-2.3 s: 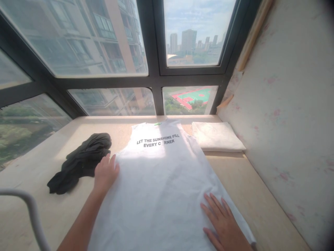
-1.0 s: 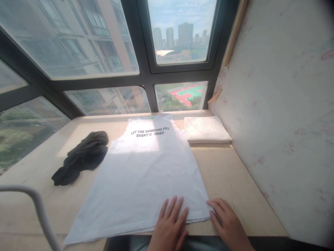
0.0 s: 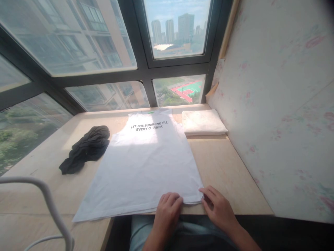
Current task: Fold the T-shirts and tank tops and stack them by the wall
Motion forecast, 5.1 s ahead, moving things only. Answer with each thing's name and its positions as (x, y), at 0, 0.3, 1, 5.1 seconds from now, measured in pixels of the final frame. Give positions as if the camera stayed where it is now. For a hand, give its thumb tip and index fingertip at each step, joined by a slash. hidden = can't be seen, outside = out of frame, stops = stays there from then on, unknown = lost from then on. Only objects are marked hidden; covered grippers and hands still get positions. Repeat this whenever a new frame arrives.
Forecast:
white printed tank top: (148, 162) (148, 161) (146, 161) (140, 163)
left hand: (179, 204)/(183, 202) (180, 205)/(183, 204) (220, 211)/(212, 200) unknown
right hand: (204, 198)/(199, 192) (205, 197)/(202, 197) (185, 127)/(184, 126) (155, 138)/(154, 132)

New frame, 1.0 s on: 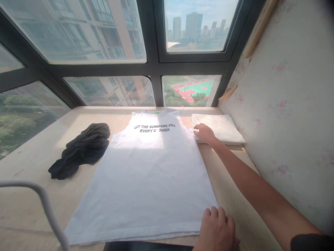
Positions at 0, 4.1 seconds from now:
white printed tank top: (152, 171) (143, 169)
right hand: (196, 132)/(195, 131) (161, 142)/(160, 135)

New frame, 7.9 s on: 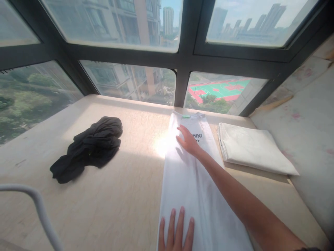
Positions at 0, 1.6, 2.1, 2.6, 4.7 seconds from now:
white printed tank top: (194, 178) (199, 192) (194, 188) (194, 188) (221, 244)
left hand: (200, 248)/(193, 220) (195, 146)/(190, 142) (200, 145)/(194, 143) (196, 144)/(193, 140) outside
right hand: (178, 136)/(177, 128) outside unknown

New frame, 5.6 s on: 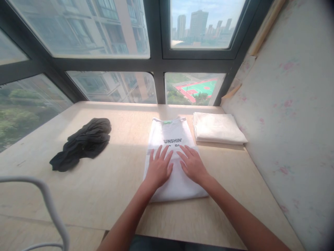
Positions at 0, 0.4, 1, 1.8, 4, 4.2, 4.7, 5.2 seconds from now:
white printed tank top: (174, 159) (173, 170) (175, 190) (175, 188) (176, 195) (173, 175) (171, 168) (170, 172)
left hand: (169, 163)/(171, 151) (172, 178)/(173, 163) (161, 190)/(157, 176) (160, 143)/(155, 135) (134, 219)/(132, 211) (140, 163)/(140, 161) (157, 157)/(152, 146) (163, 160)/(160, 149)
right hand: (183, 161)/(178, 152) (180, 176)/(174, 163) (192, 197)/(186, 182) (182, 155)/(182, 145) (234, 197)/(232, 186) (202, 146)/(202, 138) (183, 151)/(179, 143) (178, 158)/(178, 148)

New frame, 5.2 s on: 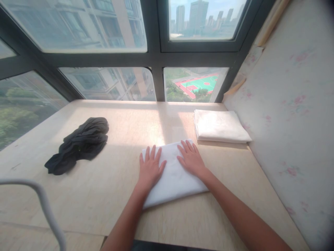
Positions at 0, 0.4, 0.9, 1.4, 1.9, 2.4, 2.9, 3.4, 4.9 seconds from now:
white printed tank top: (171, 173) (183, 197) (186, 197) (186, 218) (193, 212) (227, 130) (218, 121) (220, 124) (220, 124)
black garment: (80, 144) (80, 144) (80, 144) (80, 144) (80, 144) (80, 144) (80, 144) (80, 144) (129, 157)
right hand: (179, 158)/(179, 147) (191, 175)/(189, 162) (209, 171)/(209, 159) (216, 197)/(213, 195) (224, 198)/(221, 196) (261, 124)/(260, 122) (239, 120)/(238, 118) (215, 144)/(214, 136) (188, 174)/(185, 163)

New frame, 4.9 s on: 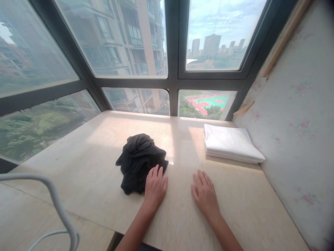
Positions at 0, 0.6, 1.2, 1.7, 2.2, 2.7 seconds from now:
black garment: (141, 162) (162, 172) (164, 174) (167, 174) (177, 193) (187, 212)
left hand: (164, 176)/(163, 167) (157, 197)/(155, 186) (151, 205)/(153, 191) (142, 191)/(147, 182) (141, 214)/(154, 201) outside/(148, 250)
right hand: (195, 185)/(193, 175) (197, 190)/(191, 184) (196, 191)/(191, 186) (203, 194)/(196, 190) (239, 212)/(227, 201) (246, 220)/(233, 209)

